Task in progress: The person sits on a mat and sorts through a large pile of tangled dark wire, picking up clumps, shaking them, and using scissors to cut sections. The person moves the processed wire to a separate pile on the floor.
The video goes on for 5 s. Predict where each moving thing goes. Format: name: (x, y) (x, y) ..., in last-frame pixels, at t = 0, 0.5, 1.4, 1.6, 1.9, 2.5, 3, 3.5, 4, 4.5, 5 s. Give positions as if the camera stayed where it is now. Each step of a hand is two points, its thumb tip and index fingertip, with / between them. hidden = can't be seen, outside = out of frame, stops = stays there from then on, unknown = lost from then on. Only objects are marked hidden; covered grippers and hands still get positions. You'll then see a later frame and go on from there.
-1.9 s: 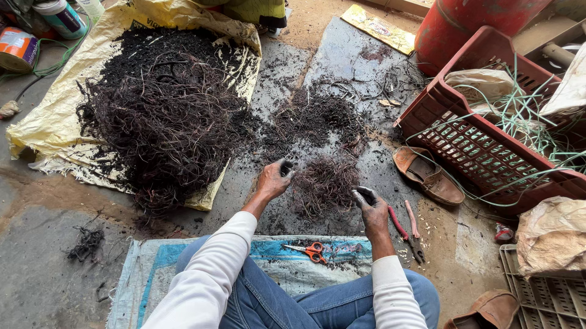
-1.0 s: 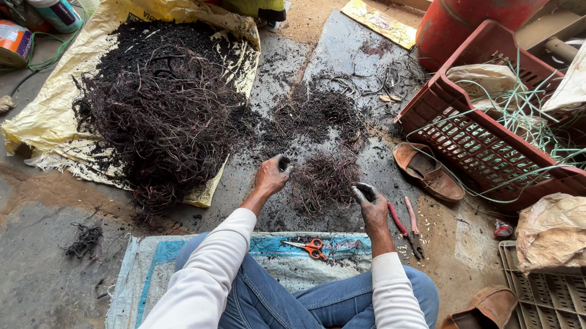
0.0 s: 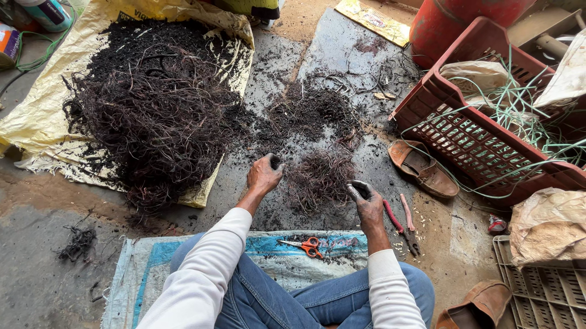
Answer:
left hand: (282, 166)/(277, 162) (283, 165)/(277, 163) (281, 164)/(278, 162) (283, 165)/(279, 162) (284, 165)/(281, 162) (266, 162)/(261, 159) (286, 167)/(279, 163) stops
right hand: (349, 190)/(351, 182) (349, 189)/(351, 181) (349, 188)/(352, 180) (350, 187)/(353, 180) (350, 188)/(353, 181) (329, 186)/(333, 181) (343, 193)/(347, 186) stops

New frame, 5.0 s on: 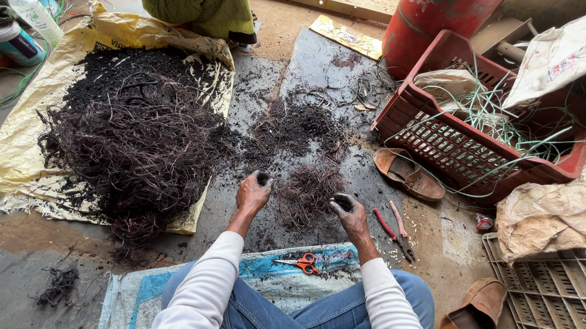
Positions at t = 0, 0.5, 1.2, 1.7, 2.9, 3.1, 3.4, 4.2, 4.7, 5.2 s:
small tangled clump of dark copper wire: (308, 194) (308, 194) (308, 194) (308, 194) (326, 175) (331, 166) (314, 159) (293, 171) (283, 184) (310, 179)
left hand: (270, 181)/(266, 180) (270, 179)/(265, 179) (265, 161)/(263, 161) (246, 153)/(246, 151) (264, 162)/(261, 160) (279, 169)/(265, 162) (276, 181)/(286, 168) (270, 175)/(277, 174) (270, 178)/(276, 172) (283, 184)/(265, 173)
right hand: (331, 205)/(334, 196) (331, 204)/(334, 196) (338, 205)/(341, 197) (346, 187)/(361, 172) (351, 177)/(366, 157) (359, 167)/(385, 148) (356, 164)/(358, 147) (311, 180)/(318, 168) (279, 209)/(297, 185) (322, 198)/(317, 190)

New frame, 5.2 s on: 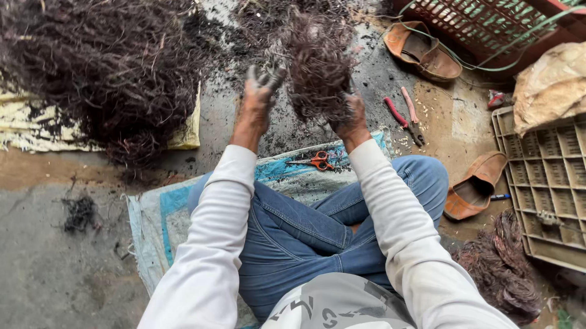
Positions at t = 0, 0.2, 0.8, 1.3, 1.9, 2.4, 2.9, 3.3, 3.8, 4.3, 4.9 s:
small tangled clump of dark copper wire: (318, 69) (306, 79) (264, 64) (221, 76) (227, 78) (222, 78) (226, 80) (223, 77) (218, 79) (165, 79) (162, 75)
left hand: (280, 79)/(253, 67) (300, 85)/(272, 74) (256, 57)/(249, 66) (174, 66)/(176, 64) (171, 67)/(175, 71) (167, 67)/(169, 76) (166, 66)/(166, 78) (166, 65)/(165, 78) (157, 65)/(156, 79) (127, 68)/(120, 70) (128, 82)/(122, 60)
right hand: (329, 93)/(323, 83) (322, 104)/(315, 94) (362, 90)/(364, 86) (362, 122)/(358, 118) (340, 135)/(342, 134) (337, 122)/(350, 123) (289, 91)/(292, 94) (254, 103)/(254, 106) (246, 107)/(247, 100) (298, 114)/(297, 111) (356, 108)/(355, 109)

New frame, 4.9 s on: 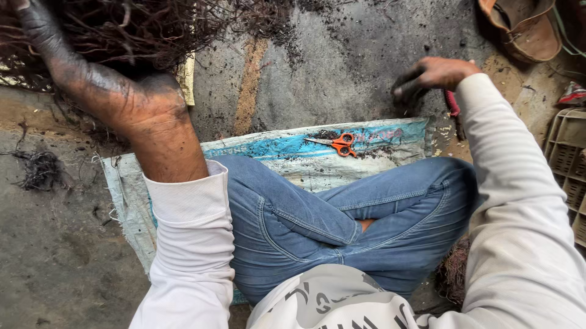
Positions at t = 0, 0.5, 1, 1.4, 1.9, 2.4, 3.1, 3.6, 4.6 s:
small tangled clump of dark copper wire: (119, 32) (112, 4) (100, 2) (115, 4) outside outside outside outside outside
left hand: (55, 63)/(40, 7) (43, 47)/outside (67, 44)/outside (67, 33)/outside (67, 28)/outside (65, 20)/outside (38, 27)/outside (63, 19)/(84, 4) (200, 3)/outside
right hand: (397, 94)/(393, 88) (330, 13)/outside outside (390, 43)/(434, 50) outside outside (259, 16)/(287, 3) outside (413, 44)/outside

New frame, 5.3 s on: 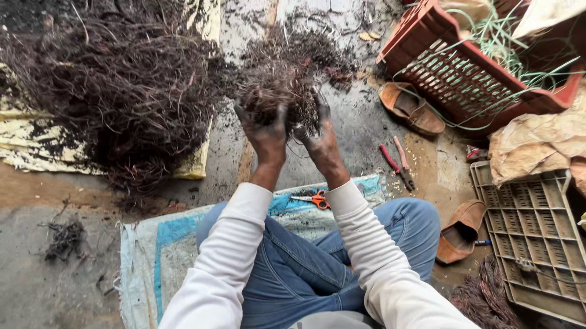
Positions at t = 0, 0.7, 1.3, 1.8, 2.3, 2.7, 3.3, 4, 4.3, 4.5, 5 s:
small tangled clump of dark copper wire: (277, 94) (325, 97) (325, 104) (327, 110) (329, 112) (326, 111) (323, 118) (316, 117) (317, 113) (323, 113) (322, 112)
left hand: (280, 105)/(253, 91) (345, 149)/(324, 84) (316, 119)/(283, 86) (318, 122)/(277, 87) (327, 137)/(281, 65) (319, 133)/(287, 84) (313, 131)/(293, 88) (305, 113)/(288, 92) (307, 102)/(254, 66) (312, 118)/(284, 70) (307, 114)/(298, 90)
right hand: (297, 128)/(316, 90) (322, 112)/(320, 97) (338, 114)/(330, 105) (347, 118)/(340, 98) (357, 109)/(348, 100) (345, 116)/(338, 102) (341, 129)/(333, 112) (312, 138)/(310, 120) (323, 127)/(314, 117) (325, 131)/(326, 114) (322, 129)/(322, 108)

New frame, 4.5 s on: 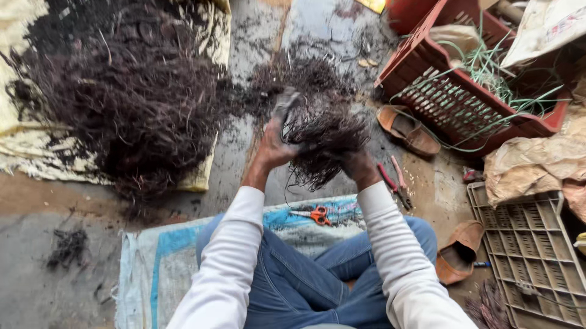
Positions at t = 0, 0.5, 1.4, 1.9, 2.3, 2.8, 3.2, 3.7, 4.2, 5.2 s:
small tangled clump of dark copper wire: (324, 139) (323, 138) (325, 124) (323, 125) (321, 126) (317, 148) (323, 132) (341, 123) (333, 127) (320, 133)
left hand: (314, 142)/(290, 99) (309, 138)/(302, 117) (309, 126)/(299, 104) (307, 125)/(287, 92) (296, 136)/(309, 131) (291, 137)/(308, 129) (295, 134)/(298, 114) (305, 123)/(287, 102) (230, 111)/(233, 108) (225, 88)/(230, 90)
right hand: (327, 156)/(327, 141) (324, 154)/(323, 135) (321, 138)/(323, 126) (321, 142)/(318, 129) (319, 141)/(321, 127) (322, 151)/(322, 134) (336, 139)/(336, 116) (380, 107)/(360, 102) (419, 134)/(420, 122) (338, 123)/(333, 108)

